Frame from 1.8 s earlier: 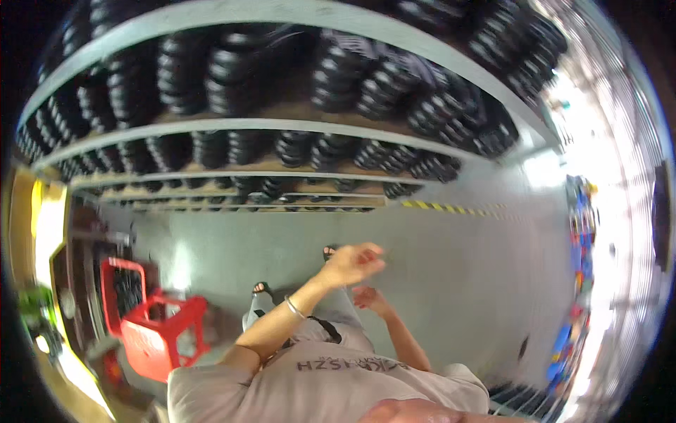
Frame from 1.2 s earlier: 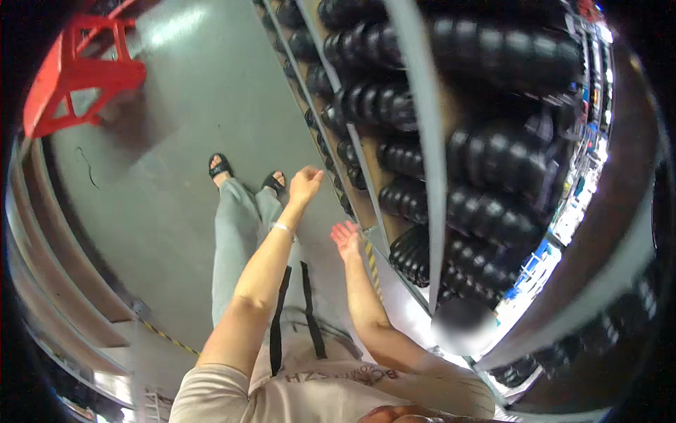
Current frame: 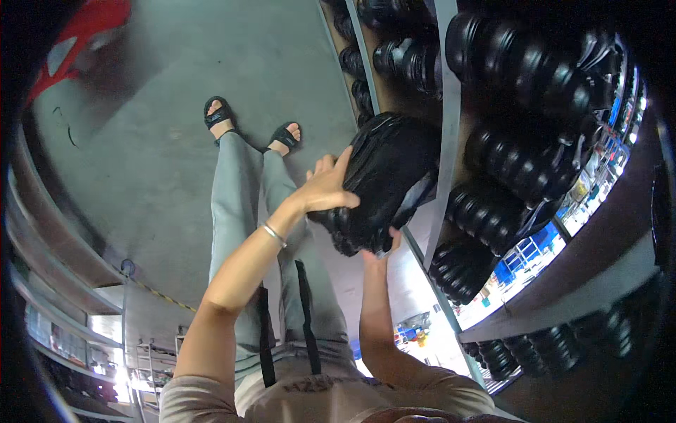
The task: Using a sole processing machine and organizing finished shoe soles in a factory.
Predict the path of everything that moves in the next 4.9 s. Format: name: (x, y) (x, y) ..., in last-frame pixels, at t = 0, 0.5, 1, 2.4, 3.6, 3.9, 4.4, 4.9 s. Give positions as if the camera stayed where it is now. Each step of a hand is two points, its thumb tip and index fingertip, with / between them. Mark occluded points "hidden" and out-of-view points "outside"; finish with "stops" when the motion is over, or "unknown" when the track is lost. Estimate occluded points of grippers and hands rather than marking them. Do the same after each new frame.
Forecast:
stack of black shoe soles: (382, 180) (242, 235) hidden hidden hidden hidden hidden hidden
stack of black shoe soles: hidden hidden hidden hidden hidden hidden (431, 54) (448, 60)
left hand: (351, 206)/(344, 150) (215, 297)/(184, 219) unknown
right hand: (392, 227)/(383, 207) (322, 271)/(305, 272) unknown

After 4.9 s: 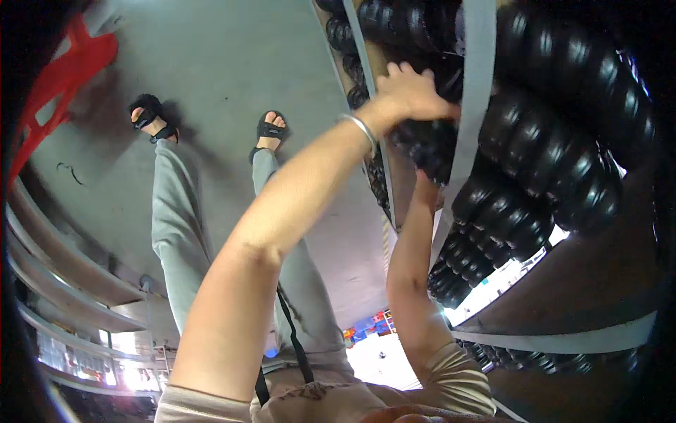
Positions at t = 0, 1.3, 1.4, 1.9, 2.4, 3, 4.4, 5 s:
stack of black shoe soles: hidden hidden hidden hidden hidden hidden (406, 36) (331, 5)

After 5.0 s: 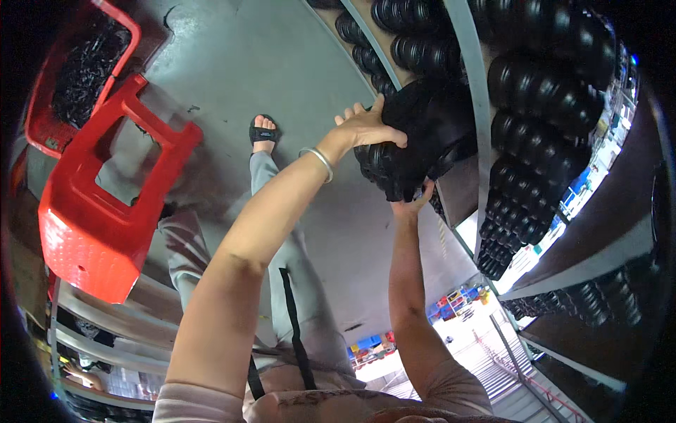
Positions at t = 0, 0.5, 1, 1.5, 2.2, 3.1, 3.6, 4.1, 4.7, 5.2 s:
stack of black shoe soles: (417, 137) (302, 234) (98, 356) hidden hidden hidden hidden hidden hidden hidden
stack of black shoe soles: hidden hidden hidden hidden hidden hidden (450, 57) (431, 58) (443, 64) (404, 88)
left hand: (405, 151)/(378, 101) (256, 309)/(219, 233) (140, 398)/(95, 362) unknown
right hand: (434, 180)/(421, 165) (337, 284)/(325, 254) (157, 374)/(150, 366) unknown

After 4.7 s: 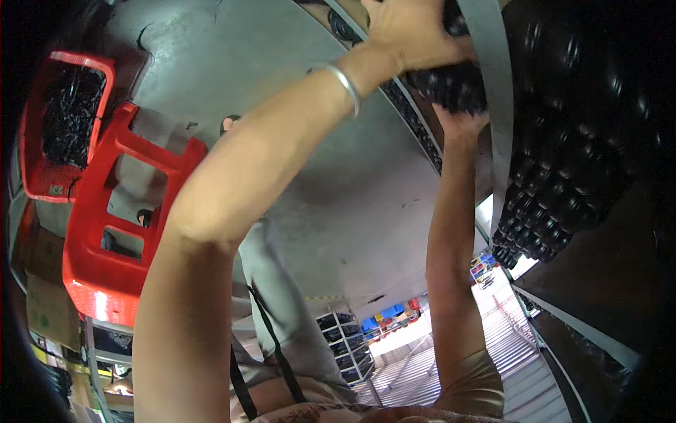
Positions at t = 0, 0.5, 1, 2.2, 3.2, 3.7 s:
stack of black shoe soles: (449, 74) (405, 105) (217, 302) hidden hidden hidden
stack of black shoe soles: hidden hidden hidden hidden outside (410, 60)
left hand: (466, 40)/outside (373, 148)/(344, 70) (206, 362)/(145, 314) unknown
right hand: (480, 83)/(462, 62) (416, 183)/(409, 165) (296, 337)/(285, 312) unknown

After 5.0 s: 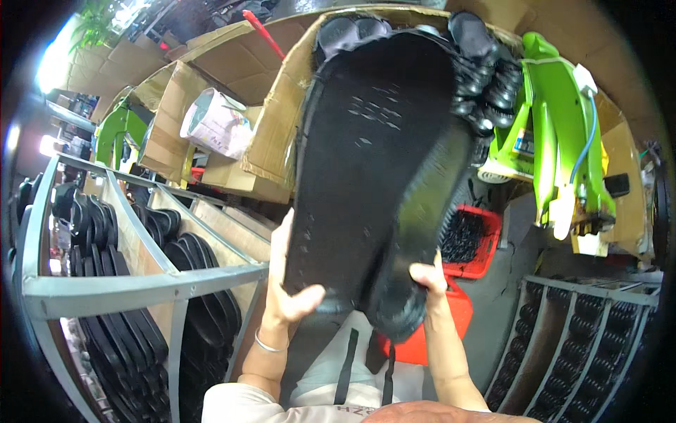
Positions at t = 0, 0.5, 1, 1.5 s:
stack of black shoe soles: (354, 169) (296, 151) stops
stack of black shoe soles: (423, 227) (413, 202) (418, 180) (412, 180)
left hand: (322, 289)/(300, 222) (278, 200)/(292, 191) (273, 222)/(247, 195) (288, 228)/(255, 204)
right hand: (413, 273)/(413, 226) (427, 240)/(414, 210) (421, 186)/(434, 173) (431, 190)/(438, 182)

